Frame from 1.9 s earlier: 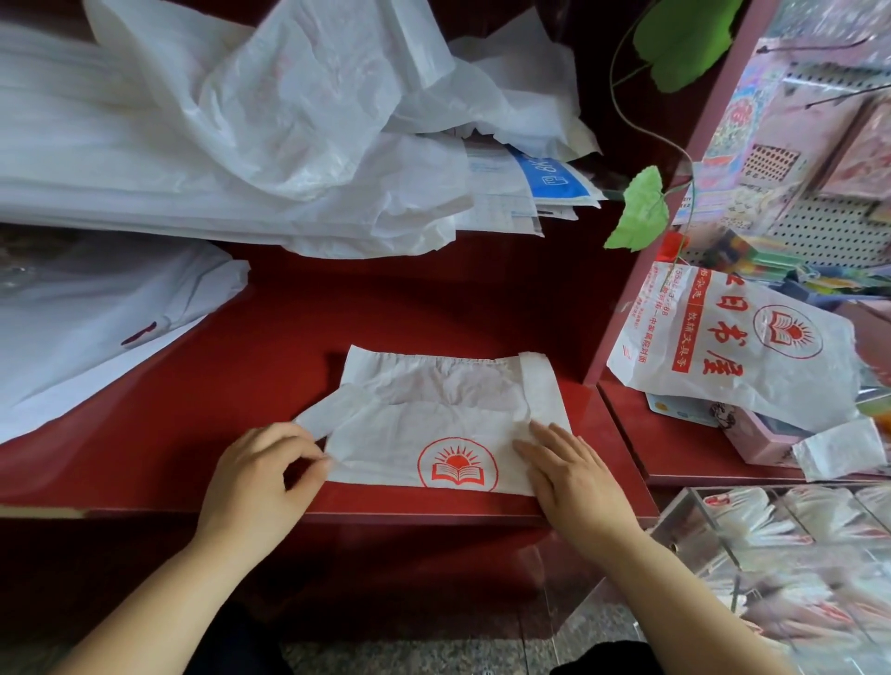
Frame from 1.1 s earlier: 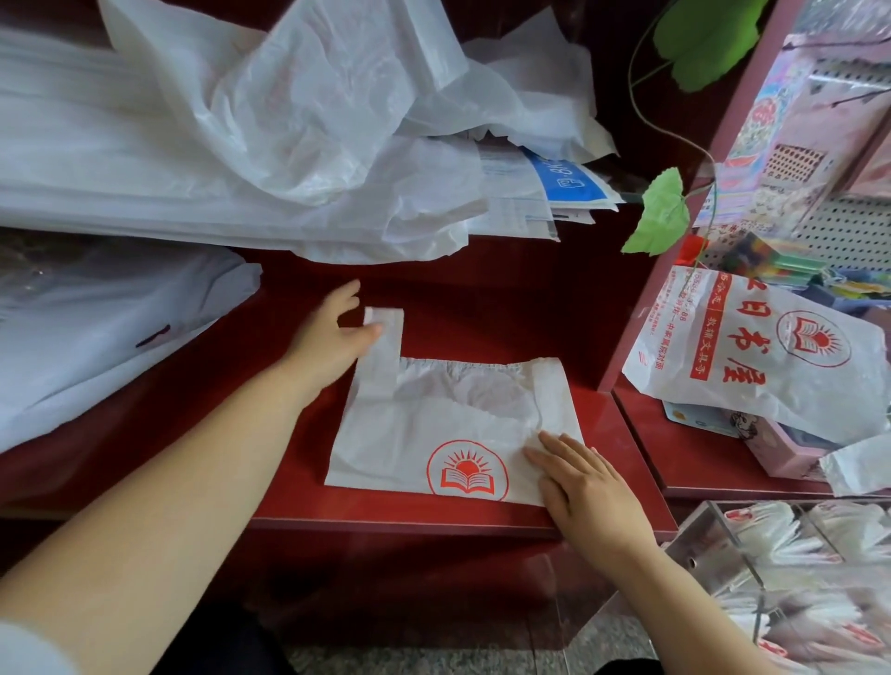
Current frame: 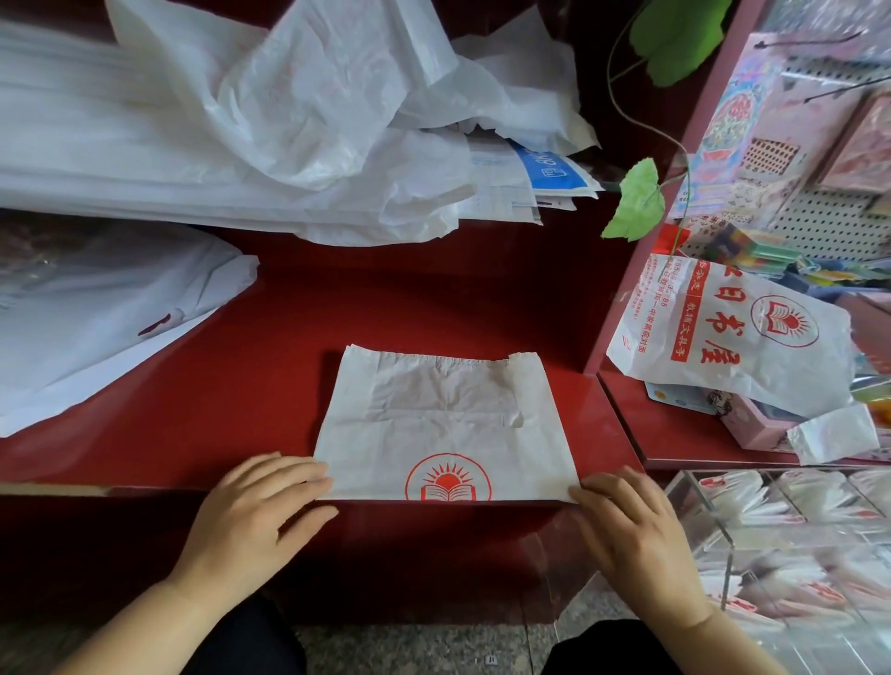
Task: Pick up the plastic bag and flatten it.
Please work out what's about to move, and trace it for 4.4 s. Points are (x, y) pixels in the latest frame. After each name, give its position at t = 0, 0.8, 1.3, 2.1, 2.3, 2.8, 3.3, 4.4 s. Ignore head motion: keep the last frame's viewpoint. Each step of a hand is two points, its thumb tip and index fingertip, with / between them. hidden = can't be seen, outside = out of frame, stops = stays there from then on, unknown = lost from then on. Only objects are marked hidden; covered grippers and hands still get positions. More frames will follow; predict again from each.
white plastic bag with red print: (443, 426) (454, 432) (450, 439) (453, 431) (451, 432) (452, 429) (442, 428) (416, 451)
left hand: (343, 488)/(328, 487) (366, 486)/(355, 472) (317, 502)/(364, 470) (335, 398)/(325, 408) (337, 396)/(325, 400) (367, 393)/(358, 365) (407, 425)/(410, 380) (327, 527)/(370, 477)
right hand: (578, 491)/(573, 479) (573, 507)/(564, 484) (576, 491)/(563, 479) (573, 405)/(576, 415) (572, 407)/(570, 407) (572, 412)/(571, 417) (438, 436)/(441, 409) (466, 438)/(466, 396)

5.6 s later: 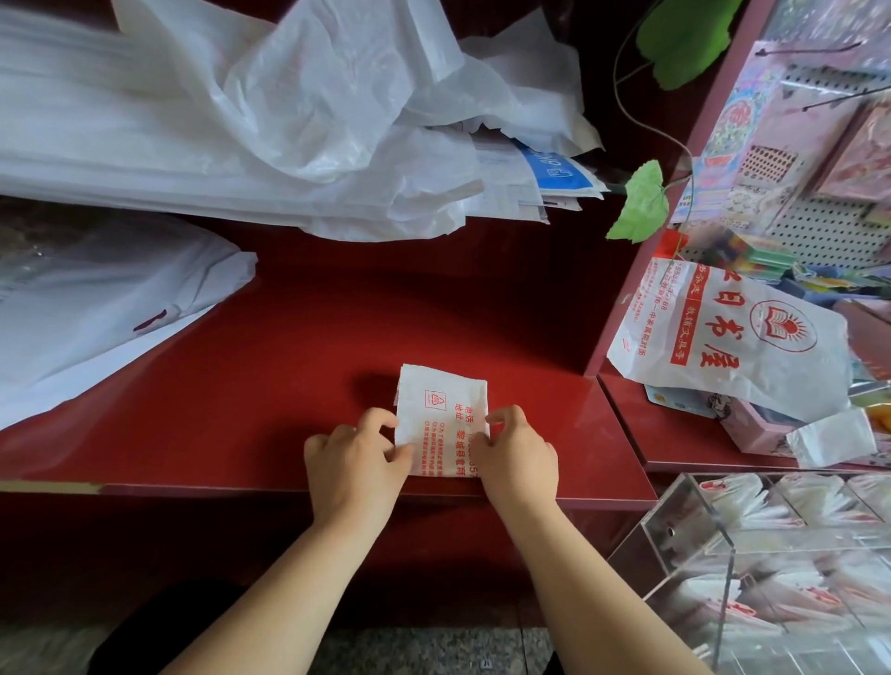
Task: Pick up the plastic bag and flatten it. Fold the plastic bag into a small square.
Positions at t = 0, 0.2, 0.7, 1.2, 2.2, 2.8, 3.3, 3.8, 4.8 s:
white plastic bag with red print: (441, 422) (450, 423) (450, 423) (458, 450) (464, 441) (465, 448) (471, 518) (720, 588) outside
left hand: (407, 436)/(390, 415) (417, 448)/(426, 390) (448, 435)/(459, 391) (470, 536)/(460, 413) (423, 452)/(441, 389) (482, 528)/(462, 393) (458, 536)/(464, 506) (715, 559)/(746, 593) outside
right hand: (482, 422)/(489, 404) (484, 424)/(489, 400) (487, 438)/(465, 388) (466, 508)/(467, 436) (502, 420)/(520, 400) (448, 473)/(465, 401) (513, 530)/(492, 530) (763, 593)/(759, 583) outside

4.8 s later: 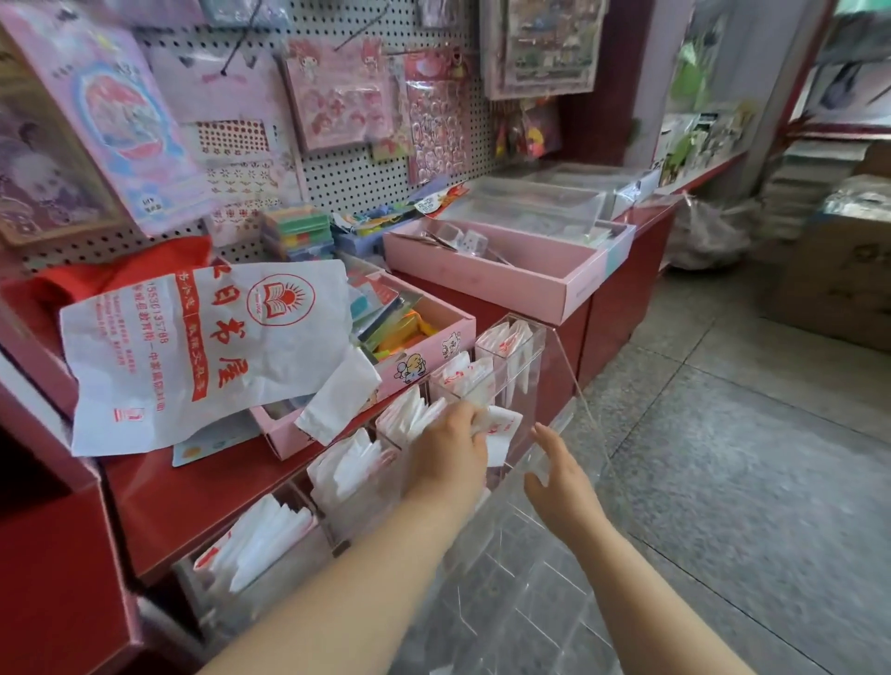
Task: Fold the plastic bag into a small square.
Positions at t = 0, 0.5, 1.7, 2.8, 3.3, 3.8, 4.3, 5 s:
white plastic bag with red print: (497, 431) (515, 452) (495, 452) (495, 452) (495, 452) (495, 452) hidden hidden
white plastic bag with red print: (212, 348) (212, 348) (233, 337) (251, 344) (212, 466) (79, 647) outside outside
left hand: (474, 416)/(474, 398) (507, 466)/(497, 415) outside outside outside outside outside outside
right hand: (527, 472)/(529, 419) (536, 477)/(534, 416) (66, 447)/(109, 403) (102, 446)/(90, 442) outside outside outside outside

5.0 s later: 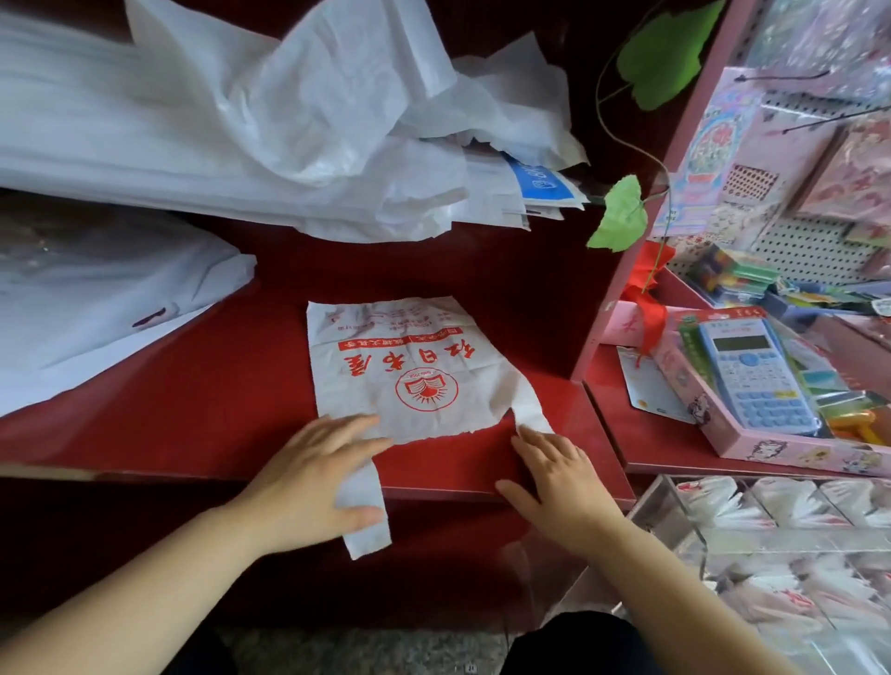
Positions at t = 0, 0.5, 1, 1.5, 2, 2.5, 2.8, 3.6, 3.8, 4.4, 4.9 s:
white plastic bag with red print: (411, 373) (396, 407) (384, 446) (367, 408) (371, 396) (378, 390) (379, 394) (393, 423) (385, 422) (398, 446) (404, 422)
left hand: (381, 512)/(397, 426) (304, 485)/(327, 471) (319, 522)/(311, 526) (307, 369)/(309, 385) (284, 352)/(265, 382) (279, 370)/(282, 368) (325, 418)/(352, 376) (359, 433)/(357, 369) (351, 433)/(356, 366) (281, 507)/(322, 446) (285, 423)/(255, 458)
right hand: (485, 478)/(506, 421) (533, 580)/(523, 473) (520, 489)/(512, 483) (515, 378)/(514, 379) (495, 436)/(477, 382) (477, 368)/(471, 383) (473, 382)/(474, 374) (399, 446)/(410, 389) (455, 458)/(460, 390) (500, 531)/(489, 451) (523, 433)/(541, 463)

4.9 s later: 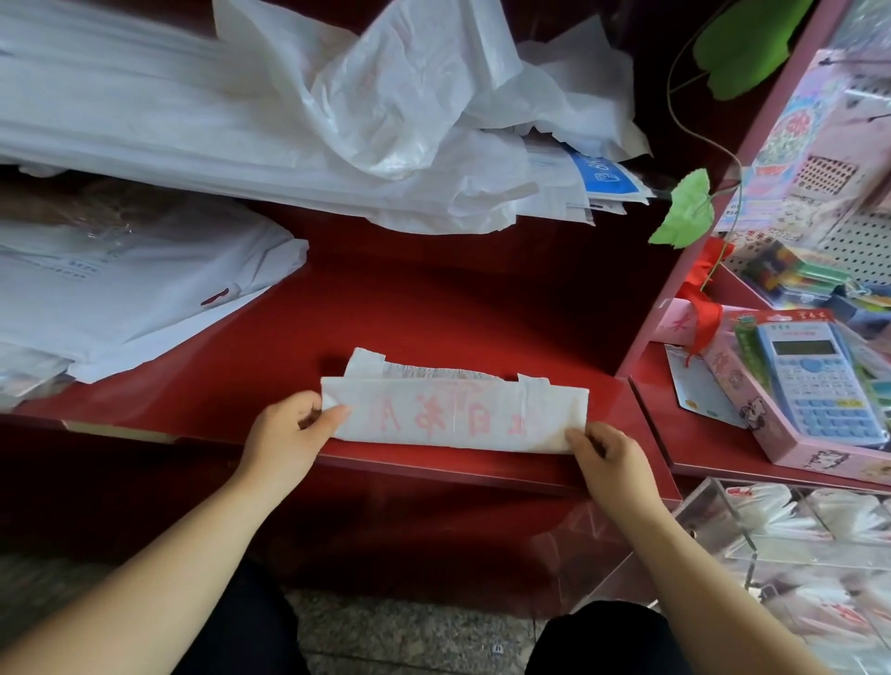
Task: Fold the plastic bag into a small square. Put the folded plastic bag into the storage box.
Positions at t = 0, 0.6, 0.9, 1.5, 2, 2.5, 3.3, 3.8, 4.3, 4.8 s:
white plastic bag with red print: (454, 409) (453, 409) (451, 406) (457, 406) (444, 407) (437, 425) (458, 425) (458, 403) (466, 393) (449, 387)
left hand: (342, 403)/(316, 434) (359, 368)/(345, 383) (352, 373)/(341, 374) (406, 396)/(404, 356) (401, 402)/(396, 361) (349, 448)/(374, 435) (371, 486)/(398, 465) (434, 418)/(423, 429) (436, 405)/(412, 364) (430, 420)/(436, 408)
right hand: (569, 428)/(587, 458) (566, 390)/(566, 395) (554, 385)/(552, 384) (519, 377)/(536, 342) (492, 401)/(499, 367) (526, 390)/(530, 356) (492, 479)/(476, 469) (497, 434)/(521, 465) (507, 379)/(510, 401) (485, 371)/(482, 401)

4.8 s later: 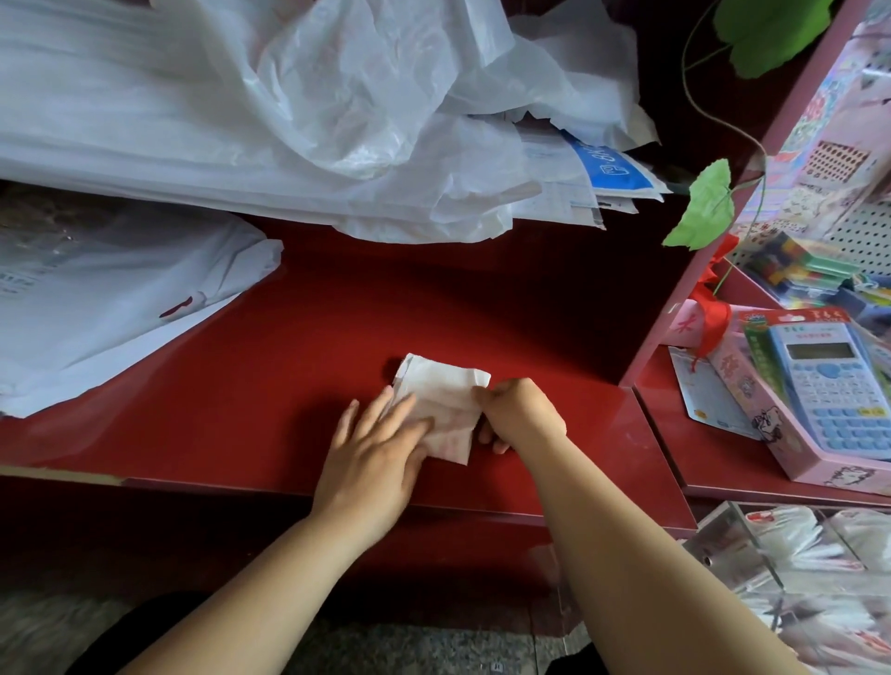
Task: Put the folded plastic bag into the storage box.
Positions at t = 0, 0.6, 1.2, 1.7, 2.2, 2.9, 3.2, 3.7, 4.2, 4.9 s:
white plastic bag with red print: (439, 406) (435, 407) (441, 432) (450, 464) (453, 445) (468, 499) (513, 555) outside outside outside
left hand: (419, 447)/(424, 430) (432, 467)/(430, 391) (438, 539)/(427, 466) (408, 500)/(425, 466) (424, 446)/(395, 384) (438, 527)/(466, 482) (509, 545)/(539, 556) outside outside outside
right hand: (478, 386)/(476, 421) (479, 439)/(488, 428) (468, 412)/(473, 373) (489, 510)/(473, 487) (503, 429)/(513, 406) (502, 541)/(480, 510) (567, 568)/(544, 560) outside outside outside

